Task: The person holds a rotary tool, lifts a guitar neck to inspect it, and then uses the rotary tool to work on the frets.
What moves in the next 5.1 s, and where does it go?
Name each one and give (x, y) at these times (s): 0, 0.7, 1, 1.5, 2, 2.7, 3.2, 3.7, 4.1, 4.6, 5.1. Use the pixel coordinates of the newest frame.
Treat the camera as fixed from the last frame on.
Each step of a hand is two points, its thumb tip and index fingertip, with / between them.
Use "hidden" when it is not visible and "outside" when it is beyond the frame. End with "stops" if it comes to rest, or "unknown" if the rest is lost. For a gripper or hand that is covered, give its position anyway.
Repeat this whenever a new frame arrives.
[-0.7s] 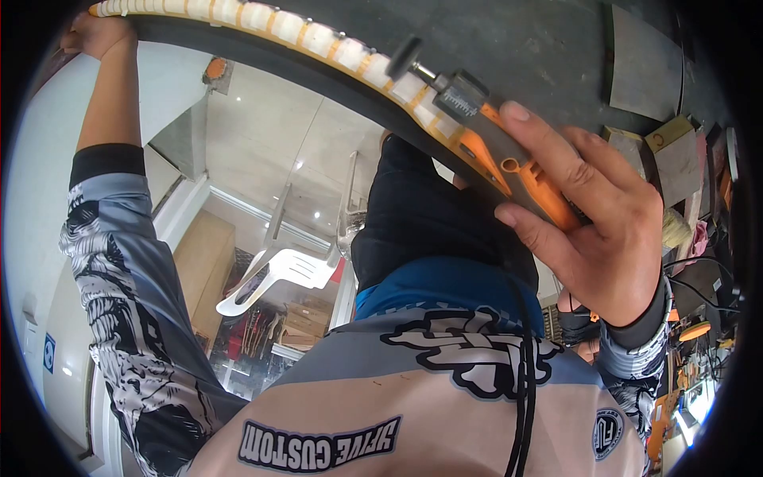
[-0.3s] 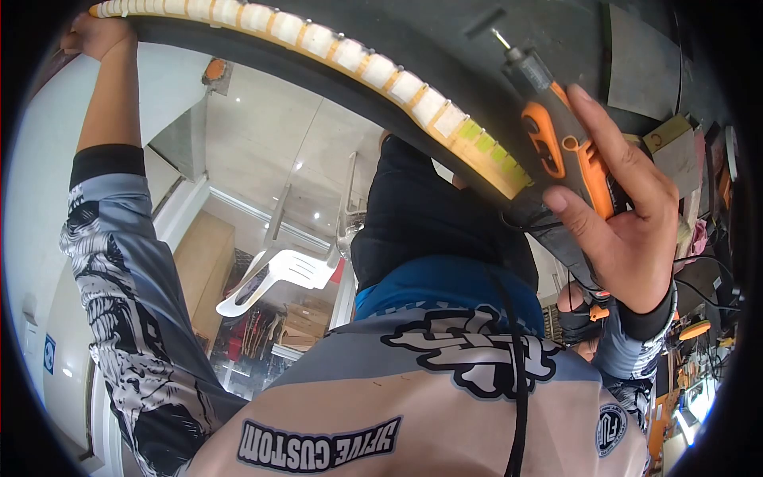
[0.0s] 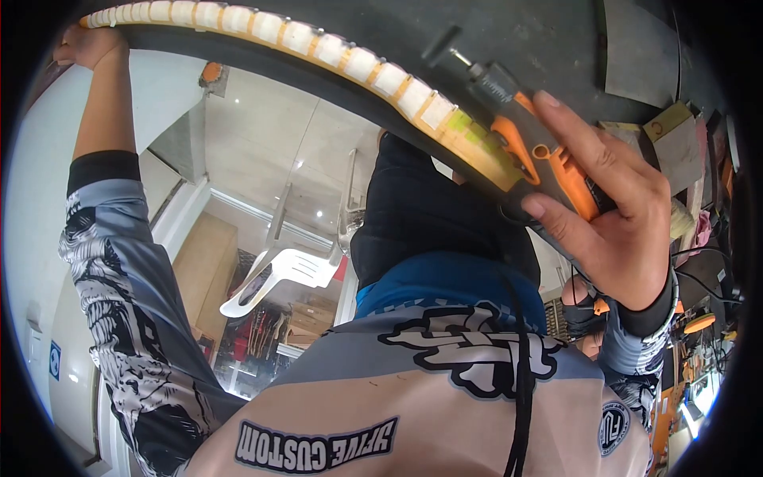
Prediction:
orange and gray rotary tool: (527, 134) (512, 151) (508, 157) (538, 158) (523, 162) (524, 170) (545, 182) (536, 189) (540, 192) (595, 181) (555, 193)
taped wooden guitar neck: (304, 43) (300, 45) (299, 46) (297, 48) (295, 50) (298, 49) (295, 49) (292, 50) (294, 50) (299, 56) (290, 59)
right hand: (541, 208)/(543, 106) (536, 222)/(526, 123) (532, 228)/(523, 131) (548, 225)/(553, 133) (539, 233)/(540, 137) (538, 244)/(541, 149) (554, 248)/(562, 160) (545, 249)/(552, 164) (546, 252)/(554, 167) (583, 234)/(606, 148) (557, 256)/(572, 172)

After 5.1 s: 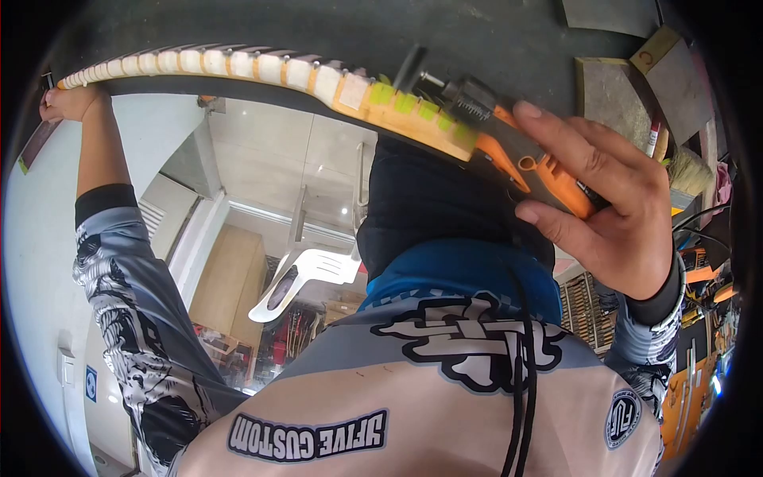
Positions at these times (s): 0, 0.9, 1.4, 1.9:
orange and gray rotary tool: (513, 145) (536, 139) (517, 155) (508, 163)
taped wooden guitar neck: (265, 69) (260, 77) (248, 77) (244, 76)
right hand: (534, 219)/(524, 116) (544, 218)/(545, 115) (538, 225)/(531, 128) (535, 229)/(526, 142)

